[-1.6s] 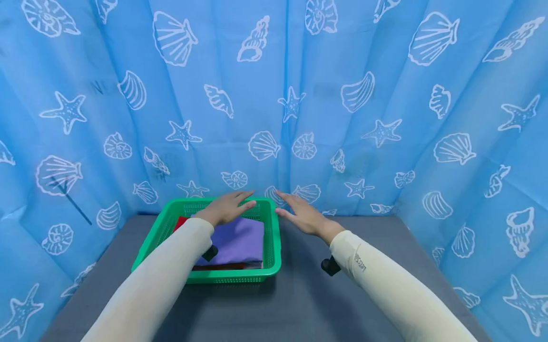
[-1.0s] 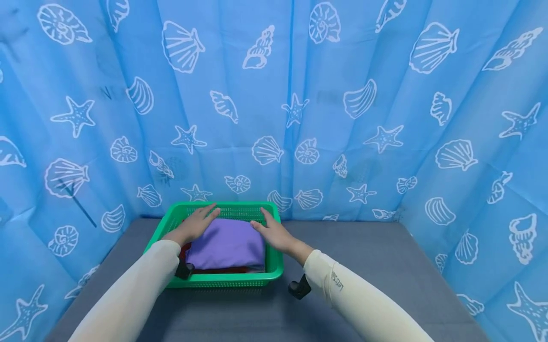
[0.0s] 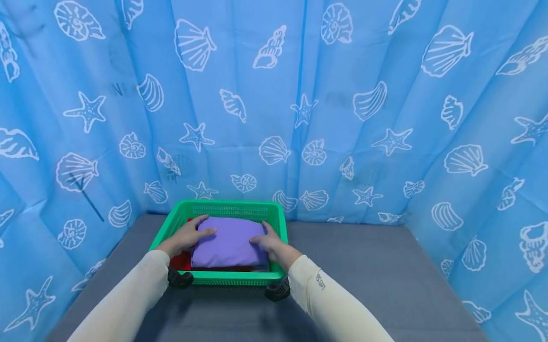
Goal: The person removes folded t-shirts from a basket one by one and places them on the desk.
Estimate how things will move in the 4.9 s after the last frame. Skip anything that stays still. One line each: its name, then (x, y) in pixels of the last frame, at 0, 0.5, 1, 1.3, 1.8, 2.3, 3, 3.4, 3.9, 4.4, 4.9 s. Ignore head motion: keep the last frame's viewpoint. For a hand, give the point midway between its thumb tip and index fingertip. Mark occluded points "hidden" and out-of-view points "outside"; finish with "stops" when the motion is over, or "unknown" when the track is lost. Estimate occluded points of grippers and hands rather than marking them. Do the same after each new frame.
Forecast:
purple folded t-shirt: (230, 242) (230, 242) (230, 241) (230, 240) (229, 239) (229, 236) (241, 230) (259, 228) (282, 226) (300, 222) (320, 224)
left hand: (217, 223) (217, 227) (221, 228) (221, 228) (219, 227) (218, 224) (227, 218) (242, 216) (263, 214) (279, 212) (299, 211)
right hand: (263, 231) (260, 231) (258, 229) (259, 230) (260, 230) (262, 227) (272, 220) (288, 217) (310, 216) (327, 216) (346, 217)

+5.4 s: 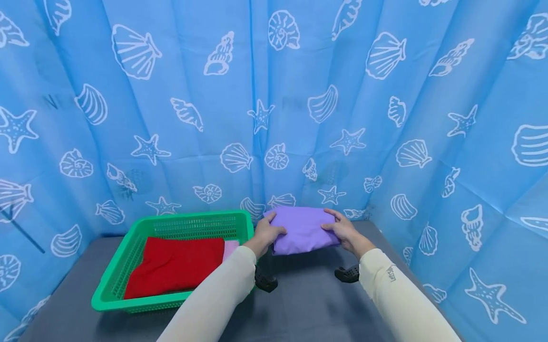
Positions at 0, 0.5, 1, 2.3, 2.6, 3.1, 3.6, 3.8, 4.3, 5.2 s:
purple folded t-shirt: (304, 229) (311, 239) (308, 243) stops
left hand: (285, 222) (293, 234) (290, 239) (293, 262) (301, 269) (274, 257) (208, 237) (182, 237) (161, 245) (166, 249)
right hand: (329, 219) (336, 228) (336, 234) (322, 246) (319, 248) (286, 247) (241, 238) (233, 237) (227, 243) (212, 253)

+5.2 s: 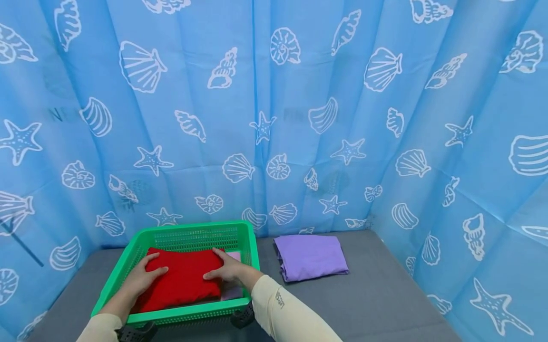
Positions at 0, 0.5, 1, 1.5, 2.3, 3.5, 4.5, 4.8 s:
red folded t-shirt: (181, 278) (180, 278) (181, 277) (182, 273) (184, 266) (214, 270) (249, 289) (265, 289)
left hand: (167, 260) (169, 260) (169, 261) (167, 260) (170, 250) (197, 254) (225, 275) (240, 277)
right hand: (214, 263) (213, 264) (214, 262) (215, 256) (220, 251) (251, 252) (286, 266) (301, 266)

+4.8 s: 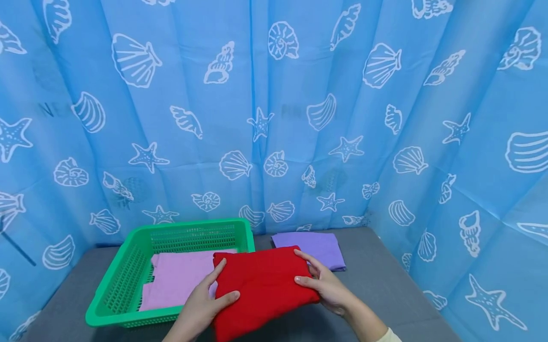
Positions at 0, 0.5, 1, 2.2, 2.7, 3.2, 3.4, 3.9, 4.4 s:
red folded t-shirt: (263, 288) (298, 289) (328, 295) (378, 290) (376, 293) stops
left hand: (237, 276) (273, 280) (303, 290) (356, 286) (353, 290) (350, 289) (340, 286) (308, 280) (254, 255)
right hand: (299, 264) (331, 268) (359, 274) (403, 269) (403, 273) (400, 270) (388, 262) (330, 251) (268, 244)

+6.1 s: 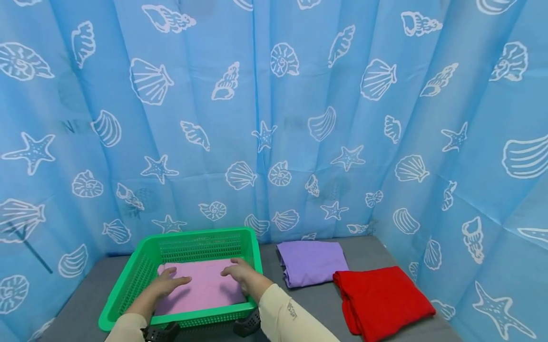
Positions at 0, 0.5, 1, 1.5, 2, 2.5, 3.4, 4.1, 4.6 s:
pink folded t-shirt: (200, 287) (200, 286) (200, 286) (199, 285) (196, 281) (198, 275) (238, 283) (269, 286) (297, 288)
left hand: (188, 273) (191, 274) (191, 274) (189, 274) (184, 269) (185, 261) (216, 271) (247, 273) (271, 273)

